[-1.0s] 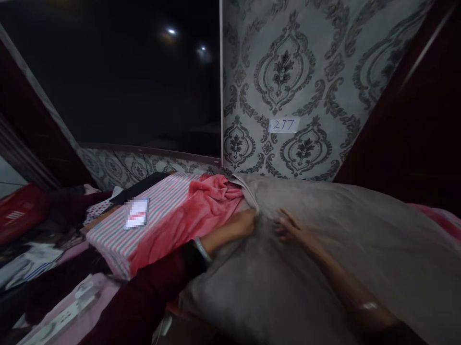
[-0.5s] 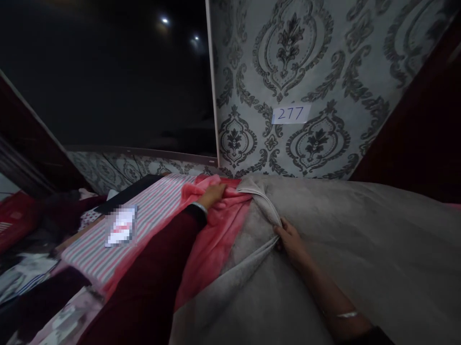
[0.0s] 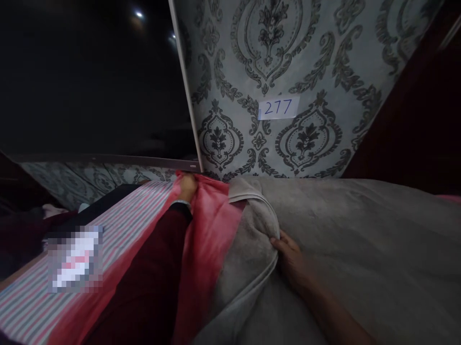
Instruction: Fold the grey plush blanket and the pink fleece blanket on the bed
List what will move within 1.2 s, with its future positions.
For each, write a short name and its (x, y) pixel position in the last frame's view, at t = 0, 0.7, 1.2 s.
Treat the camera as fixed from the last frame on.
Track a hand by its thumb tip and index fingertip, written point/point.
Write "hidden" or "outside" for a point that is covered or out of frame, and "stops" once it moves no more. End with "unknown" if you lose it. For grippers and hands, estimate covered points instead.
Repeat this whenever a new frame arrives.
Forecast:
grey plush blanket: (339, 264) (346, 267) (348, 282)
pink fleece blanket: (209, 235) (195, 208) (195, 208)
right hand: (267, 239)/(259, 230) (261, 234)/(255, 222) (240, 262)/(233, 231)

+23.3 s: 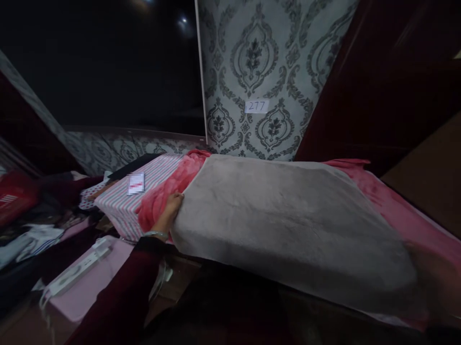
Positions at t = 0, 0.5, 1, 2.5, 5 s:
grey plush blanket: hidden (278, 215) (265, 212) (258, 208) (266, 206)

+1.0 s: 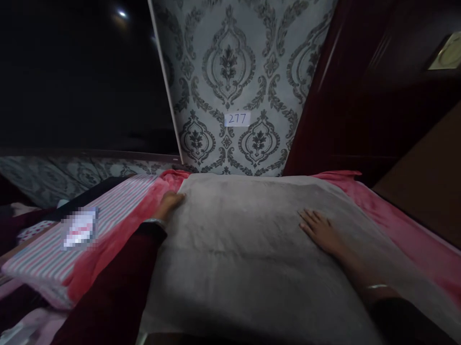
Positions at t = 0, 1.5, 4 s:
grey plush blanket: (259, 249) (251, 237) (261, 249)
left hand: (183, 195)/(178, 199) (223, 196)/(223, 188) (208, 252)/(210, 234)
right hand: (300, 223)/(295, 212) (325, 201)/(333, 197) (300, 273)/(292, 253)

